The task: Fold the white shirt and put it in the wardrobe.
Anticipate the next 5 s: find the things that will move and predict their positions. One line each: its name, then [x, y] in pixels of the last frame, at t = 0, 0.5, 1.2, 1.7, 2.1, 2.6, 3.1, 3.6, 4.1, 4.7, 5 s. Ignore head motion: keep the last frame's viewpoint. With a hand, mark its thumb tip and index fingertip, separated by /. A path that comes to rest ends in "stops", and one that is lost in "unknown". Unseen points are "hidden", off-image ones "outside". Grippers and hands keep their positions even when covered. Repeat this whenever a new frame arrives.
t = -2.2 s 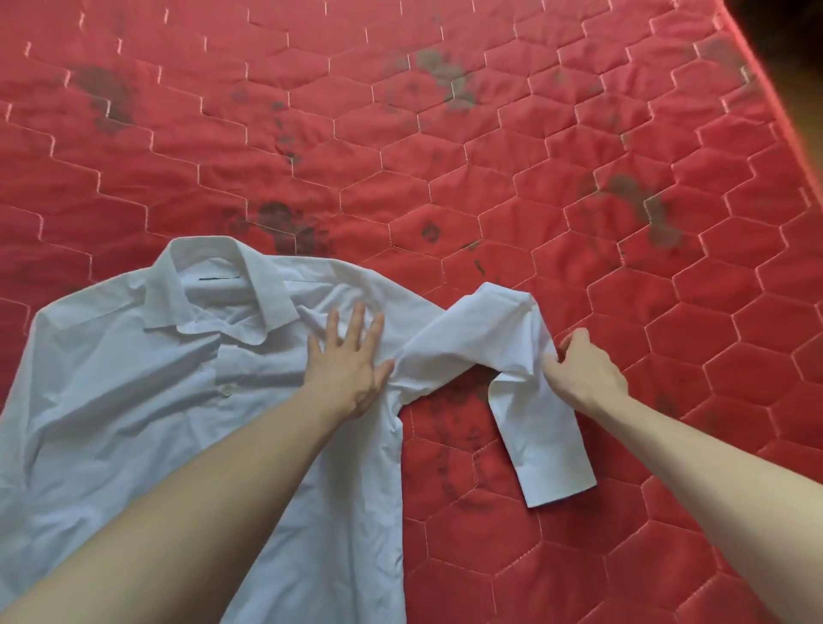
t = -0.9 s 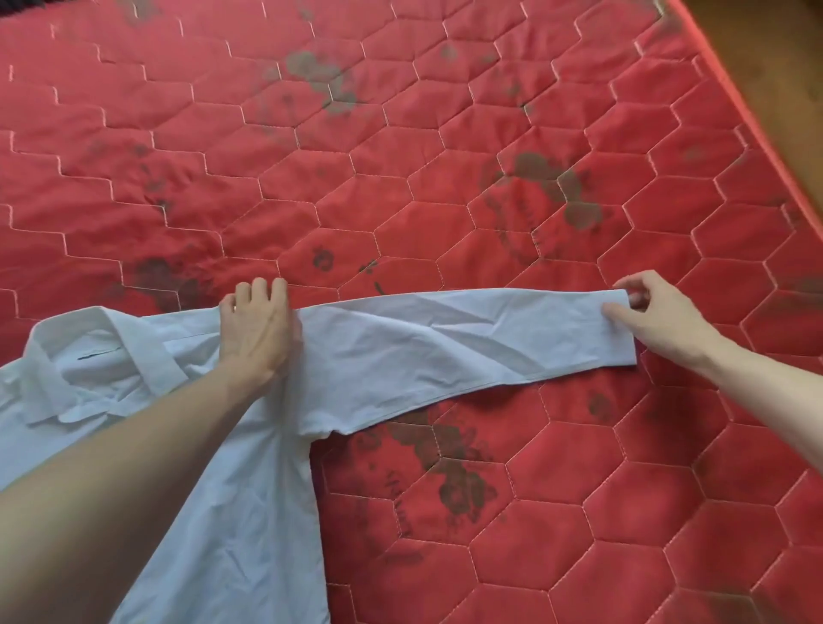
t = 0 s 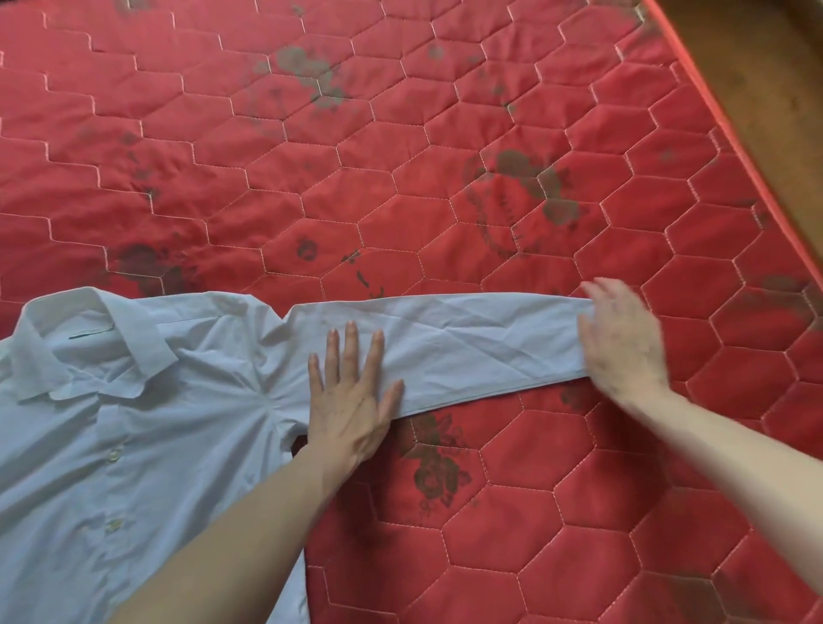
white button-up shirt: [180, 450] [196, 451] [128, 486] [72, 556] [46, 556] [75, 534] [99, 527] [111, 534] [42, 590] outside outside
left hand: [396, 380]/[374, 331] [433, 381]/[421, 330] [402, 378]/[386, 343] [74, 410]/[117, 427] outside outside outside outside outside outside outside
right hand: [586, 314]/[590, 287] [575, 335]/[596, 297] [525, 317]/[539, 351] [119, 446]/[122, 461] [4, 493]/[27, 457] [212, 392]/[237, 350] [203, 393]/[234, 343] [189, 419]/[218, 360] outside outside outside

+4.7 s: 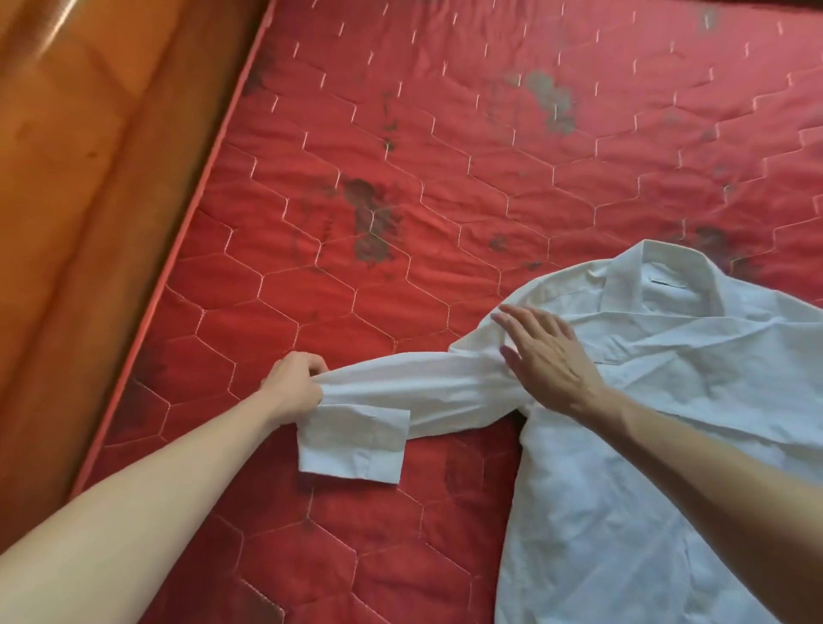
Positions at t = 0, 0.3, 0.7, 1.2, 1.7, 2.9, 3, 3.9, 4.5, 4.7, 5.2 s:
white button-up shirt: [649, 457] [638, 444] [629, 432] [604, 412] [555, 410] [710, 461] [710, 467] [692, 446] [686, 429] stops
left hand: [298, 395]/[326, 394] [309, 370]/[319, 374] [279, 375]/[291, 368] [212, 396]/[212, 390] [207, 377]/[211, 376] [510, 335]/[482, 313] [531, 337]/[502, 311] [516, 326]/[514, 285] [525, 290]/[515, 290] [509, 268]/[504, 278] [499, 308]/[498, 303]
right hand: [502, 345]/[497, 312] [477, 320]/[479, 314] [492, 284]/[493, 286] [376, 392]/[369, 347] [317, 403]/[328, 338] [787, 304]/[772, 311] outside/[820, 334] [816, 377]/outside [750, 376]/[767, 339] [750, 372]/[765, 339] [721, 371]/[720, 332]

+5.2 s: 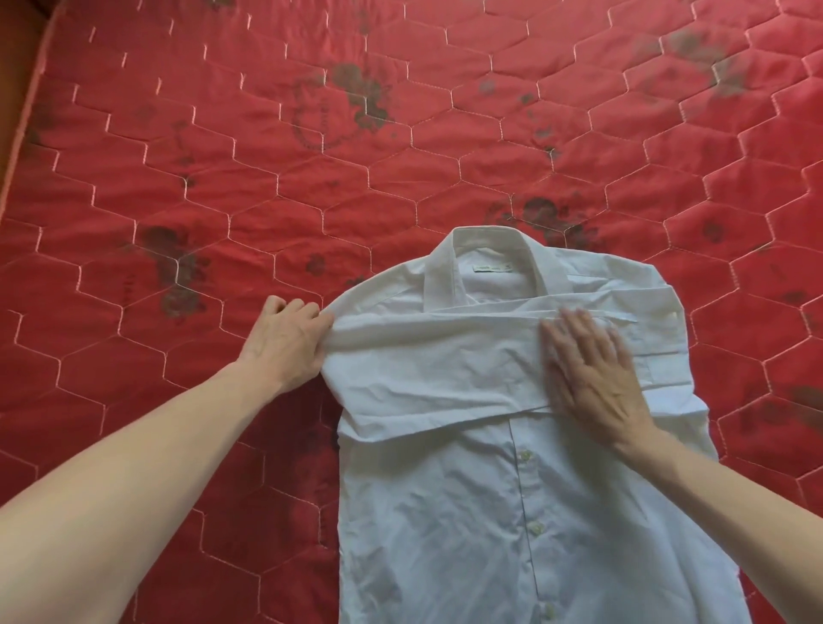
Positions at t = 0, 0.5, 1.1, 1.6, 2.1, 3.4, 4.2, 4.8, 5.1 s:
white button-up shirt: [518, 431] [500, 415] [497, 414] [495, 426] [502, 498] [508, 563] [509, 542] [514, 553] [512, 496]
left hand: [317, 341]/[318, 335] [305, 299]/[312, 280] [366, 342]/[347, 300] [420, 417]/[413, 369] [393, 593]/[367, 536] outside outside outside outside
right hand: [552, 361]/[549, 318] [495, 349]/[494, 300] [594, 345]/[613, 301] [585, 359]/[603, 317] [591, 527]/[610, 477] outside outside outside outside

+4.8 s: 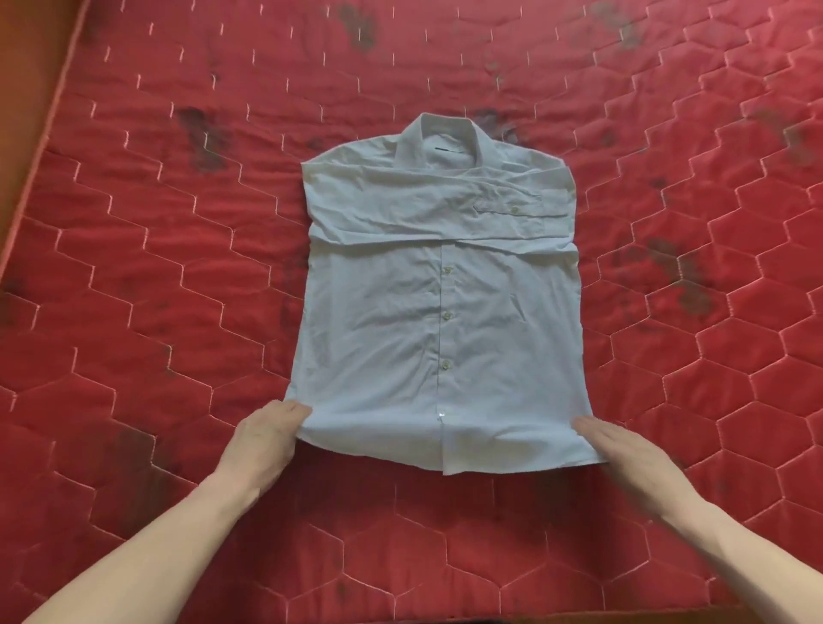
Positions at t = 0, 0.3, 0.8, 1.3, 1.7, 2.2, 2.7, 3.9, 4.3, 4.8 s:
white button-up shirt: [444, 302] [444, 263] [446, 244] [448, 229] [445, 243] [444, 239] [444, 237] [444, 245] stops
left hand: [275, 434]/[307, 411] [285, 365]/[306, 365] [299, 273]/[296, 294] [294, 223]/[298, 241] [366, 273]/[372, 246] [378, 230]/[364, 234] [336, 225]/[329, 236] [371, 257]/[370, 228] [356, 259]/[355, 227] [343, 318]/[340, 285]
right hand: [603, 438]/[573, 408] [586, 387]/[561, 367] [583, 270]/[581, 299] [585, 244]/[581, 269] [540, 292]/[533, 260] [536, 243]/[548, 254] [540, 243]/[552, 250] [524, 262]/[526, 234] [528, 260]/[531, 233] [476, 315]/[477, 285]

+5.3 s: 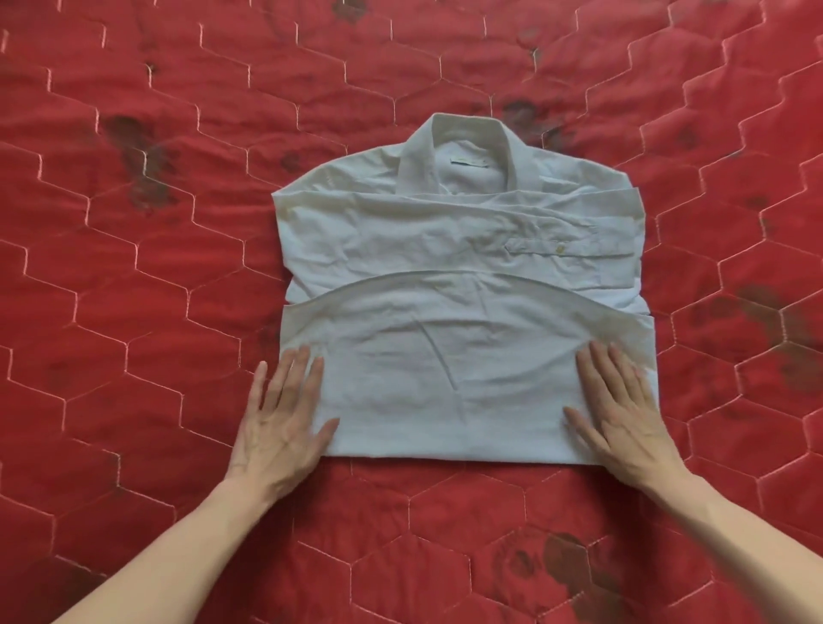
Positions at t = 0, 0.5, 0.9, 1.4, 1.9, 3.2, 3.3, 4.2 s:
white button-up shirt: [465, 302] [466, 303] [467, 309] [462, 324] [446, 376] [425, 266] stops
left hand: [331, 417]/[314, 360] [316, 434]/[364, 382] [318, 454]/[345, 382] [277, 462]/[339, 400] [270, 508]/[296, 510] [215, 212]/[216, 237] [220, 205]/[223, 230] [354, 238]/[354, 207]
right hand: [569, 407]/[584, 351] [612, 463]/[581, 411] [648, 458]/[599, 403] [685, 488]/[632, 423] [675, 489]/[635, 452] [607, 167]/[609, 180] [600, 166]/[604, 192] [506, 210]/[504, 180]

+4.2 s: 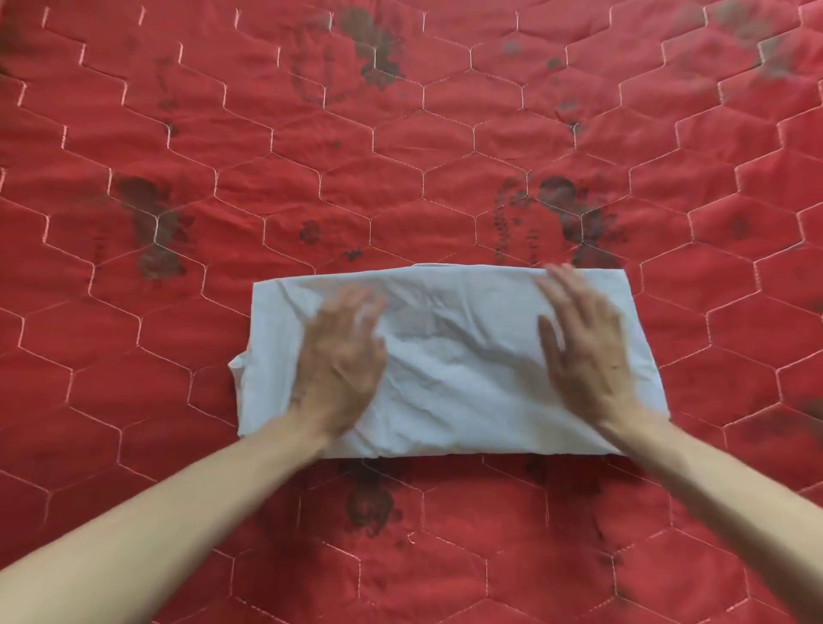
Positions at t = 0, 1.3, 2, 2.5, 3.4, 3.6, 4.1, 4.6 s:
white button-up shirt: [450, 363] [446, 358] [446, 364] [445, 365] [383, 367] [352, 371] [323, 365] [337, 365]
left hand: [376, 334]/[376, 298] [414, 323]/[394, 269] [334, 386]/[312, 338] [392, 389]/[373, 338] [410, 339]/[425, 324] [346, 324]/[385, 339] [267, 369]/[273, 381] [230, 363]/[228, 365]
right hand: [545, 314]/[543, 278] [496, 304]/[512, 263] [596, 366]/[615, 327] [632, 369]/[678, 351] [462, 369]/[480, 301] [380, 374]/[395, 310] [314, 390]/[305, 358] [363, 357]/[379, 307]

